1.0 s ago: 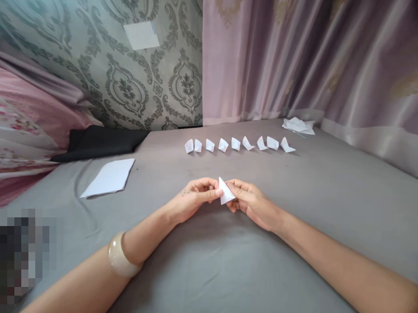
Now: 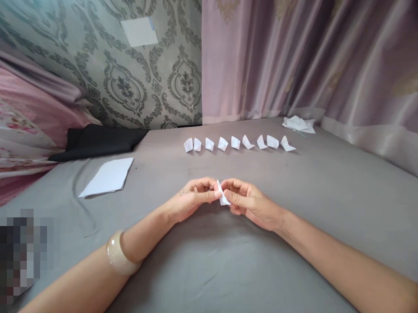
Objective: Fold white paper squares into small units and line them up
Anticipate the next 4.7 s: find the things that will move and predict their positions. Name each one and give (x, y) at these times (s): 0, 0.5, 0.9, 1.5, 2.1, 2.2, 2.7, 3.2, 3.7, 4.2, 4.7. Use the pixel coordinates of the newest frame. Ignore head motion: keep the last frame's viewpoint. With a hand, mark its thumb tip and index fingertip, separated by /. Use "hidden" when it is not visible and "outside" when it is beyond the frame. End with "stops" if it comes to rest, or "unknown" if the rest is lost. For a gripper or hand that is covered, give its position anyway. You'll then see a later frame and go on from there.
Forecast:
left hand: (222, 194)/(218, 196) (222, 198)/(220, 201) (223, 197)/(221, 196) (224, 194)/(215, 195) (223, 187)/(221, 190) (222, 185)/(222, 190) (224, 188)/(224, 192) (225, 183)/(222, 191) (221, 188)/(220, 184) (217, 186)/(219, 192) (220, 195)/(225, 188)
right hand: (225, 193)/(222, 191) (229, 196)/(229, 206) (229, 188)/(229, 203) (225, 190)/(225, 192) (222, 190)/(221, 185) (220, 192)/(217, 193) (224, 187)/(218, 190) (222, 187)/(221, 199) (222, 194)/(219, 185) (223, 193)/(216, 196) (225, 192)/(218, 194)

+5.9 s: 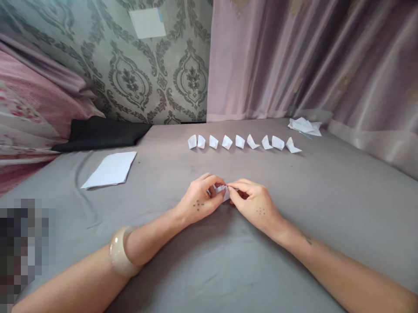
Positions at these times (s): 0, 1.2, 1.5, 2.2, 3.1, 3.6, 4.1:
left hand: (224, 191)/(226, 188) (218, 206)/(224, 203) (219, 201)/(223, 202) (219, 196)/(221, 201) (224, 193)/(217, 193) (222, 196)/(215, 195) (222, 199)/(215, 197)
right hand: (231, 189)/(221, 190) (242, 196)/(229, 196) (239, 202)/(231, 200) (236, 195)/(231, 199) (230, 192)/(235, 200) (230, 198)/(239, 202) (231, 202)/(237, 199)

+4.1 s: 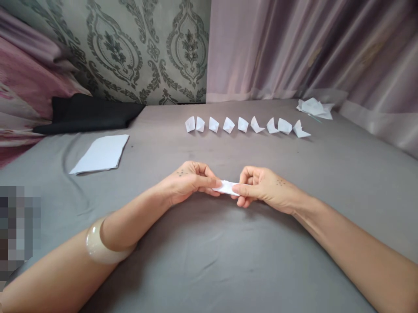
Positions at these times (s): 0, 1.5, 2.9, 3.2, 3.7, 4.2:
folded white paper boat: (227, 187) (222, 176) (229, 176) (224, 180) stops
left hand: (223, 186)/(215, 184) (222, 163)/(212, 178) (230, 169)/(227, 173) (226, 167)/(226, 172) (222, 171)/(223, 182) (221, 180)/(228, 181)
right hand: (232, 190)/(239, 187) (221, 188)/(221, 194) (230, 183)/(232, 194) (225, 181)/(221, 190) (226, 187)/(218, 187) (231, 183)/(223, 188)

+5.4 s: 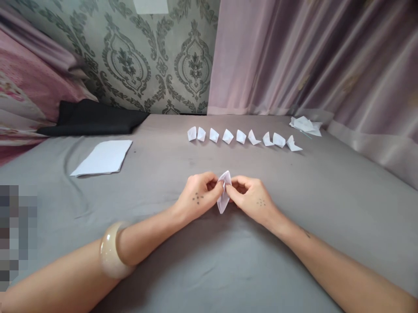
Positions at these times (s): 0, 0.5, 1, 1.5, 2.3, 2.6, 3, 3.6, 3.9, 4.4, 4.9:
folded white paper boat: (224, 191) (226, 196) (228, 200) (230, 200) (223, 184) (223, 183) (224, 183) stops
left hand: (224, 184)/(219, 195) (223, 187)/(219, 196) (223, 186)/(219, 200) (224, 189)/(219, 200) (220, 181)/(223, 179) (218, 179)/(222, 178) (222, 178)/(224, 181) (226, 180)/(223, 182) (225, 180)/(224, 182) (226, 182)/(227, 185) (224, 187)/(228, 186)
right hand: (228, 186)/(223, 190) (227, 186)/(227, 195) (225, 183)/(220, 184) (226, 183)/(220, 185) (232, 185)/(229, 184) (234, 185)/(231, 184) (232, 182)/(226, 183) (231, 184)/(224, 184) (228, 182)/(224, 185) (228, 185)/(221, 191) (229, 188)/(223, 194)

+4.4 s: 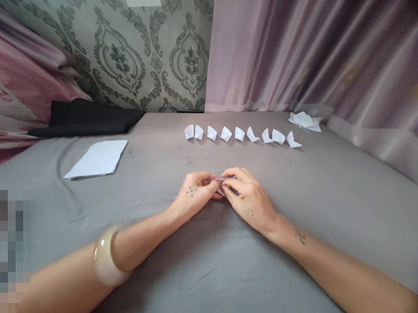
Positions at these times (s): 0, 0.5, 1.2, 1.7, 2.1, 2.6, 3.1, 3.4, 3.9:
folded white paper boat: (221, 186) (221, 186) (222, 177) (219, 179) (217, 182) (219, 179) (217, 184) (209, 177) (180, 151)
left hand: (224, 181)/(225, 184) (222, 186)/(226, 185) (217, 176)/(219, 174) (216, 176)/(220, 177) (219, 172)/(219, 179) (217, 176)/(217, 178) (221, 177)/(219, 183) (212, 166)/(211, 175) (171, 140)/(176, 148)
right hand: (227, 184)/(219, 191) (227, 187)/(221, 194) (247, 165)/(242, 162) (234, 184)/(222, 184) (234, 186)/(219, 185) (232, 185)/(226, 182) (229, 188)/(221, 188) (222, 185)/(214, 184) (187, 158)/(184, 161)

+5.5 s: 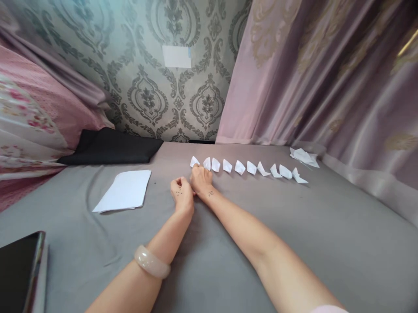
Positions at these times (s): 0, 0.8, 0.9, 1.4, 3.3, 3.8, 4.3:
black smartphone: (16, 274) (16, 274) (16, 274) (16, 274) outside (86, 227) (197, 179)
left hand: (184, 178)/(185, 179) (188, 179)/(189, 179) (191, 180)/(193, 180) (193, 212)/(189, 211) outside unknown
right hand: (193, 173)/(194, 170) (206, 199)/(203, 199) (215, 228)/(212, 228) (226, 245)/(217, 239) outside outside (234, 203)/(207, 199)

